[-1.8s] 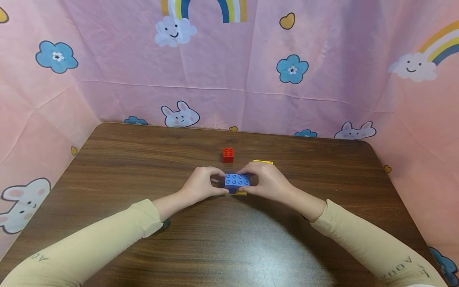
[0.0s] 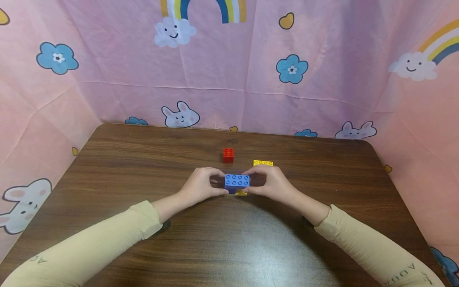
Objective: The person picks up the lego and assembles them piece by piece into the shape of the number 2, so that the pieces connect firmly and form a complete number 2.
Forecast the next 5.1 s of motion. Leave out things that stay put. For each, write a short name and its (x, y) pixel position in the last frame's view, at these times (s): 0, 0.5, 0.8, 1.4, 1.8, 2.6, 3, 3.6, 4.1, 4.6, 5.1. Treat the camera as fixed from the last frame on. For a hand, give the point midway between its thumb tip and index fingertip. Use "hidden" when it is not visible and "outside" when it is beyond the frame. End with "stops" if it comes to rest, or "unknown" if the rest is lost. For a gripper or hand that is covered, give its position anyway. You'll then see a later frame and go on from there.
left hand: (220, 186) (220, 186) (218, 185) (210, 174) (209, 164) (216, 153) (223, 153) stops

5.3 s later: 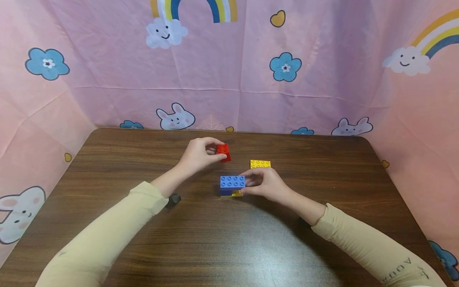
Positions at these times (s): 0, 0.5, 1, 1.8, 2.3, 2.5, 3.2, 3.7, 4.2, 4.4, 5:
red square lego brick: (224, 151) (226, 152) (233, 162) (239, 171) (240, 173) (239, 174) stops
left hand: (217, 151) (221, 151) (227, 160) (234, 170) (234, 173) (234, 174) (234, 175) (233, 178) stops

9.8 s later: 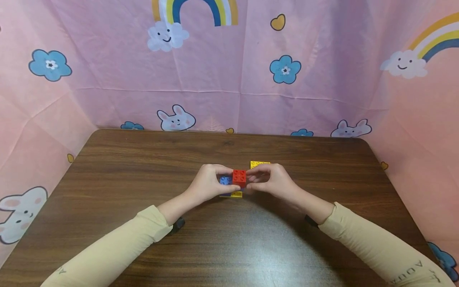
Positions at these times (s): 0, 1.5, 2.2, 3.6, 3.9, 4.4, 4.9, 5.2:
right hand: (239, 180) (253, 158) (253, 162) (253, 167) (253, 168) (254, 167) (255, 163) (253, 161)

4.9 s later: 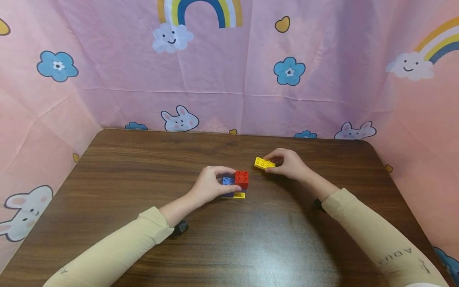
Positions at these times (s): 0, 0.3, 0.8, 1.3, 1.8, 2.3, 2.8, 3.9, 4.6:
flat yellow lego plate: (265, 164) (263, 162) (259, 158) (254, 158) (244, 164) (238, 171) (236, 174) stops
right hand: (258, 165) (256, 163) (252, 158) (248, 159) (239, 165) (233, 172) (231, 175) stops

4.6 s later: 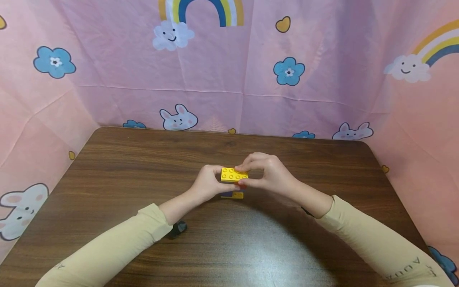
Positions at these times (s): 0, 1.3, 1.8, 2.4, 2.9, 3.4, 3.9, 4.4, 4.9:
left hand: (230, 182) (230, 182) (230, 182) (230, 182) (231, 181) (228, 182) (223, 182) (218, 183) (213, 183)
right hand: (231, 177) (230, 178) (230, 177) (230, 177) (231, 177) (234, 177) (234, 178) (236, 182) (237, 184)

